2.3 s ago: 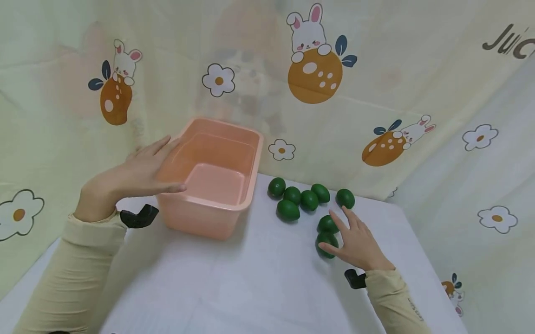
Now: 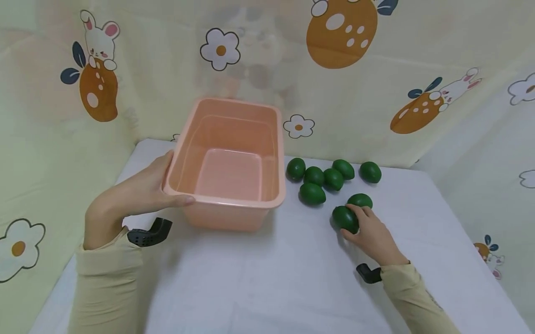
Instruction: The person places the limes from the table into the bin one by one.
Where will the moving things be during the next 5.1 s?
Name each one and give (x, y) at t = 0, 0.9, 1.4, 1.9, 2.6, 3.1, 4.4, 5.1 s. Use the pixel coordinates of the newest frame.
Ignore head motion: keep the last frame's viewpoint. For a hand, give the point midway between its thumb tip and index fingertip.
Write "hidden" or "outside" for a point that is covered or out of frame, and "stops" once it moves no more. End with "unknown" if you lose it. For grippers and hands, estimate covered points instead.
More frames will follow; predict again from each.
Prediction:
green lime: (344, 219) (341, 209) (337, 206) (334, 204) (330, 201) (319, 192) (293, 181) (224, 161)
right hand: (351, 215) (348, 208) (344, 206) (341, 203) (338, 199) (327, 191) (300, 178) (297, 175)

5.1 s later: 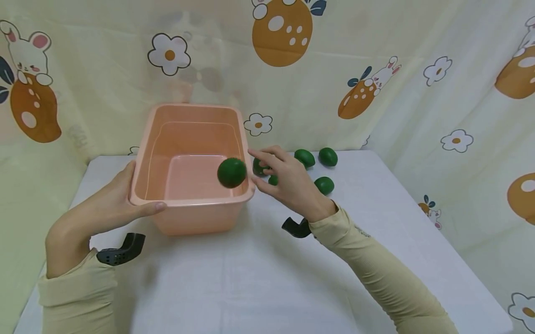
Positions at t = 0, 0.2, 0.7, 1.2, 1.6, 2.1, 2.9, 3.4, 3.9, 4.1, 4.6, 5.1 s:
right hand: (260, 166) (266, 166) (299, 164) (330, 163) (334, 171) (332, 179) (326, 182) (325, 183) (325, 182) (327, 181) stops

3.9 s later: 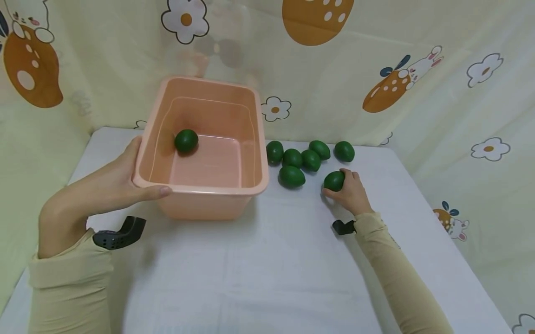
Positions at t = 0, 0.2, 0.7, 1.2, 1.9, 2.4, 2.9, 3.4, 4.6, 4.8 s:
green lime: (334, 181) (336, 181) (339, 180) (339, 178) (336, 176) (334, 175) (331, 173) (328, 171) (310, 169) (304, 169)
right hand: (340, 179) (342, 179) (345, 177) (345, 176) (342, 173) (339, 172) (335, 171) (333, 169) (314, 168) (308, 168)

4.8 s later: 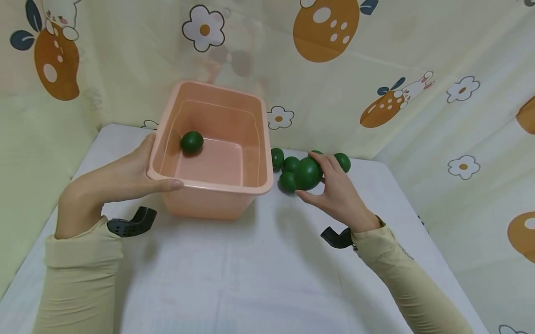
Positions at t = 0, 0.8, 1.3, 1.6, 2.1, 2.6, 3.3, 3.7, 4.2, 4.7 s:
green lime: (308, 173) (282, 168) (195, 157) stops
green lime: (288, 183) (288, 183) (288, 183) (288, 183) (288, 183) (288, 183) (290, 181) (291, 182) (294, 177) (296, 172)
right hand: (310, 173) (285, 170) (279, 162) (309, 159) (307, 171) (297, 180) (295, 181) (297, 180) (300, 176) (303, 171)

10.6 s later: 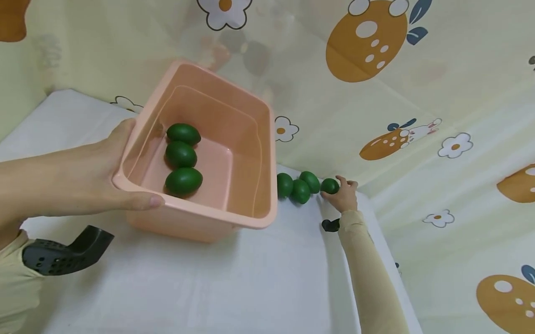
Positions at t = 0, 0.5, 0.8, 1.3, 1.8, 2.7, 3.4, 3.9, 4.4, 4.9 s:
green lime: (329, 186) (328, 185) (327, 185) (333, 185) (343, 186) (346, 181) (337, 175) (327, 175) (317, 180) (304, 186)
right hand: (336, 184) (334, 183) (334, 184) (340, 185) (349, 185) (352, 177) (341, 170) (330, 170) (320, 173) (308, 179)

